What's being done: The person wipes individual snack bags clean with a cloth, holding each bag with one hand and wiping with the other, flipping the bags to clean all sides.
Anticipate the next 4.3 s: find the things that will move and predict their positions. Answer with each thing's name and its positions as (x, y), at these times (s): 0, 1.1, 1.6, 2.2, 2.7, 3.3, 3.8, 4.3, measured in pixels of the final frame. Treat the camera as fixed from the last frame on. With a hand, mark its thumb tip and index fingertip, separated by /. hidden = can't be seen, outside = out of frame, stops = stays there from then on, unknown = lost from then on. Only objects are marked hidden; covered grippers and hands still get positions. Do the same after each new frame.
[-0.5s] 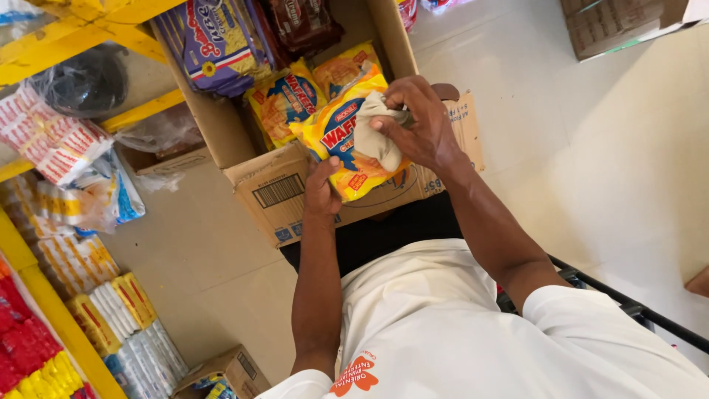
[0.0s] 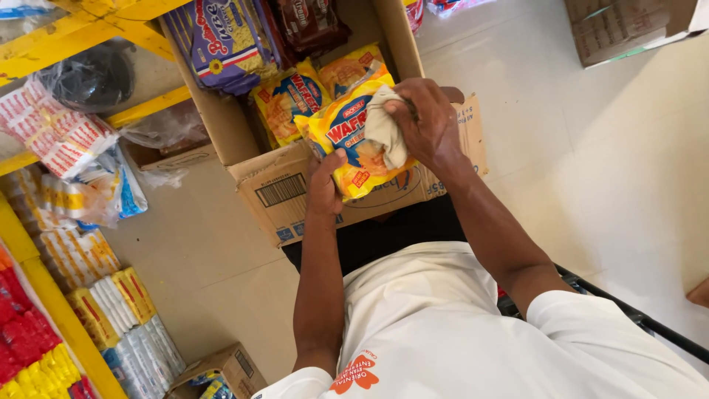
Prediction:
crumpled off-white cloth: (385, 125) (409, 109) (374, 137) (368, 113) (373, 122) (369, 117) (379, 115) (357, 175)
left hand: (341, 154)/(341, 130) (341, 156)/(341, 132) (342, 155)/(339, 132) (342, 154)/(339, 128) (341, 156)/(338, 130) (339, 153)/(339, 132) (338, 156)/(340, 129) (317, 144)/(336, 127)
right hand: (388, 103)/(400, 94) (401, 118)/(425, 106) (372, 162)/(379, 147) (374, 136)/(369, 111) (380, 142)/(385, 126) (378, 138)/(381, 120) (384, 139)/(384, 121) (377, 189)/(364, 176)

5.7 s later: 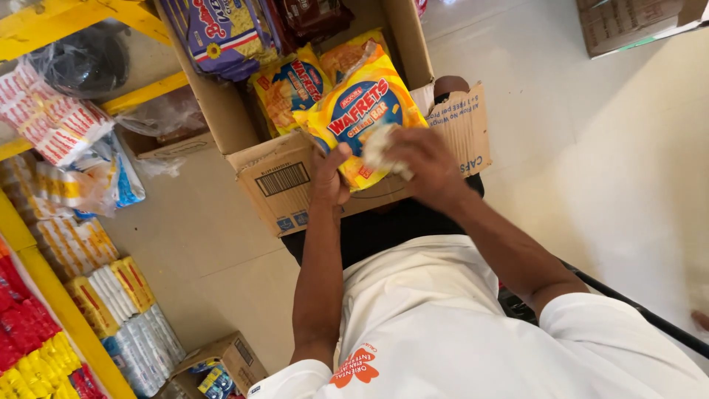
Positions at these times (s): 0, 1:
yellow Wafrets snack bag: (363, 121) (375, 132)
crumpled off-white cloth: (383, 150) (431, 82)
left hand: (344, 147)/(342, 123) (352, 163)/(350, 125)
right hand: (397, 167)/(388, 155) (426, 96)/(443, 78)

